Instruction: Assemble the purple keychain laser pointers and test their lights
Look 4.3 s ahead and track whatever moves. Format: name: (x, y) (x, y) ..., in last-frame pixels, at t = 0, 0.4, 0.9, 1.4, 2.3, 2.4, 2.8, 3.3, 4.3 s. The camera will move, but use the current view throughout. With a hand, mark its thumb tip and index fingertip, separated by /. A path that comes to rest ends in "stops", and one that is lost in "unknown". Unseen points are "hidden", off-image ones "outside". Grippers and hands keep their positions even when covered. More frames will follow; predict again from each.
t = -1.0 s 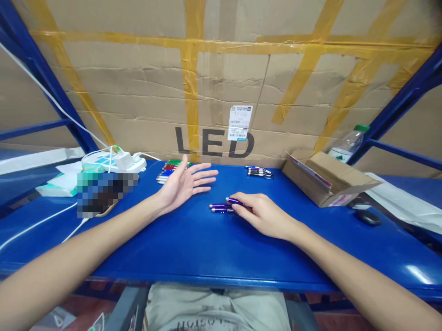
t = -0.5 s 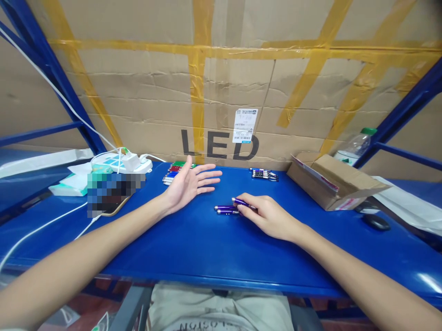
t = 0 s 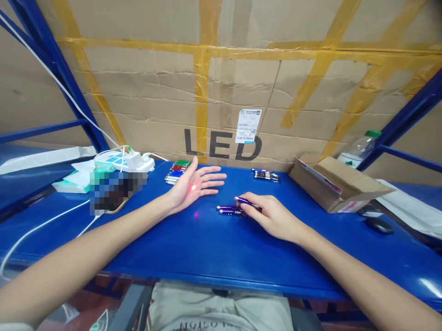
left hand: (200, 154)/(223, 169) (200, 155)/(223, 169) (200, 155)/(225, 170) (200, 156)/(226, 170) (195, 155)/(225, 169) (195, 155)/(225, 169) (195, 154)/(224, 167) (199, 156)/(232, 172) (191, 151)/(225, 166)

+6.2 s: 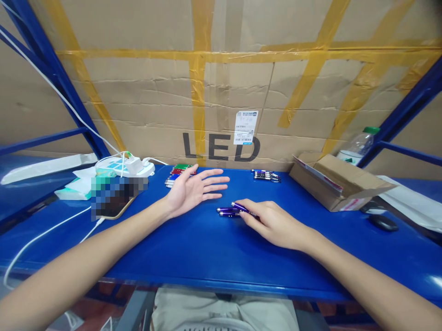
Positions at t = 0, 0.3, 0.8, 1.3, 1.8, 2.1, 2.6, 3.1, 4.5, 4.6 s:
purple keychain laser pointer: (241, 208) (239, 210) (240, 210) (238, 212) (239, 215) (237, 227) (237, 238) stops
purple keychain laser pointer: (230, 214) (230, 214) (230, 214) (230, 214) (230, 214) (230, 214) (230, 214) (231, 216) (240, 207) (241, 205)
left hand: (200, 163)/(224, 171) (200, 163)/(224, 170) (201, 162)/(224, 170) (203, 163)/(224, 172) (234, 210)/(231, 210) (233, 224)/(228, 223) (221, 182)/(221, 189) (210, 168)/(214, 176) (196, 158)/(222, 174) (197, 158)/(222, 174)
right hand: (240, 213)/(232, 211) (238, 217)/(230, 215) (239, 215)/(233, 217) (237, 217)/(231, 218) (236, 219)/(237, 218) (236, 232)/(245, 233) (237, 224)/(241, 226) (234, 216)/(235, 218) (238, 210)/(228, 208) (239, 208)/(228, 204)

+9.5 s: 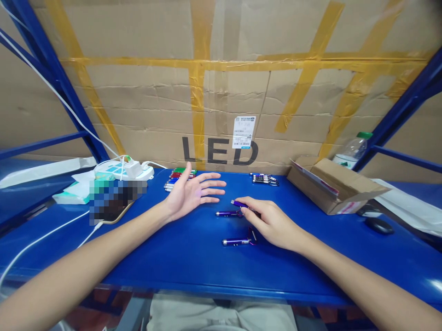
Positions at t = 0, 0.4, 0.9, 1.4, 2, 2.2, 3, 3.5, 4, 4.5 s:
purple keychain laser pointer: (241, 204) (240, 207) (239, 208) (239, 207) (239, 212) (239, 210) (240, 207) (240, 209) (236, 224) (236, 239)
left hand: (193, 161)/(222, 176) (193, 161)/(223, 176) (194, 161)/(222, 177) (194, 161)/(222, 176) (196, 163)/(221, 175) (199, 167)/(220, 174) (200, 168)/(221, 175) (200, 167)/(222, 175) (201, 167)/(222, 177) (203, 168)/(220, 180)
right hand: (242, 208)/(231, 204) (240, 211)/(229, 207) (240, 211)/(229, 208) (241, 211)/(230, 208) (240, 214)/(230, 213) (239, 213)/(228, 209) (241, 211)/(229, 206) (239, 213)/(228, 210) (235, 226)/(237, 227) (234, 217)/(227, 215)

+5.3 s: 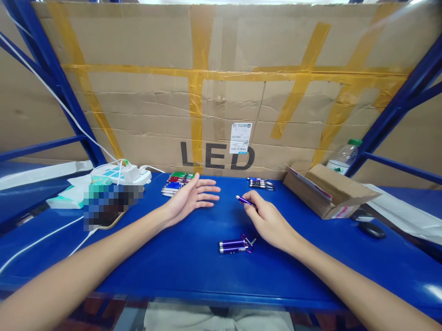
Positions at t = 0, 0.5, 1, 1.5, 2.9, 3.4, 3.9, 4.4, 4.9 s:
purple keychain laser pointer: (246, 201) (240, 216) (240, 214) (242, 214) (244, 214) (243, 214) (241, 213) stops
left hand: (201, 172)/(217, 183) (196, 169)/(218, 184) stops
right hand: (245, 202)/(242, 206) (236, 216)/(235, 219) (237, 215)/(235, 219) (237, 214)/(236, 219) (239, 213)/(239, 218) (238, 214)/(237, 218) (236, 213)/(234, 218) (236, 218)/(230, 219) (236, 217)/(230, 217)

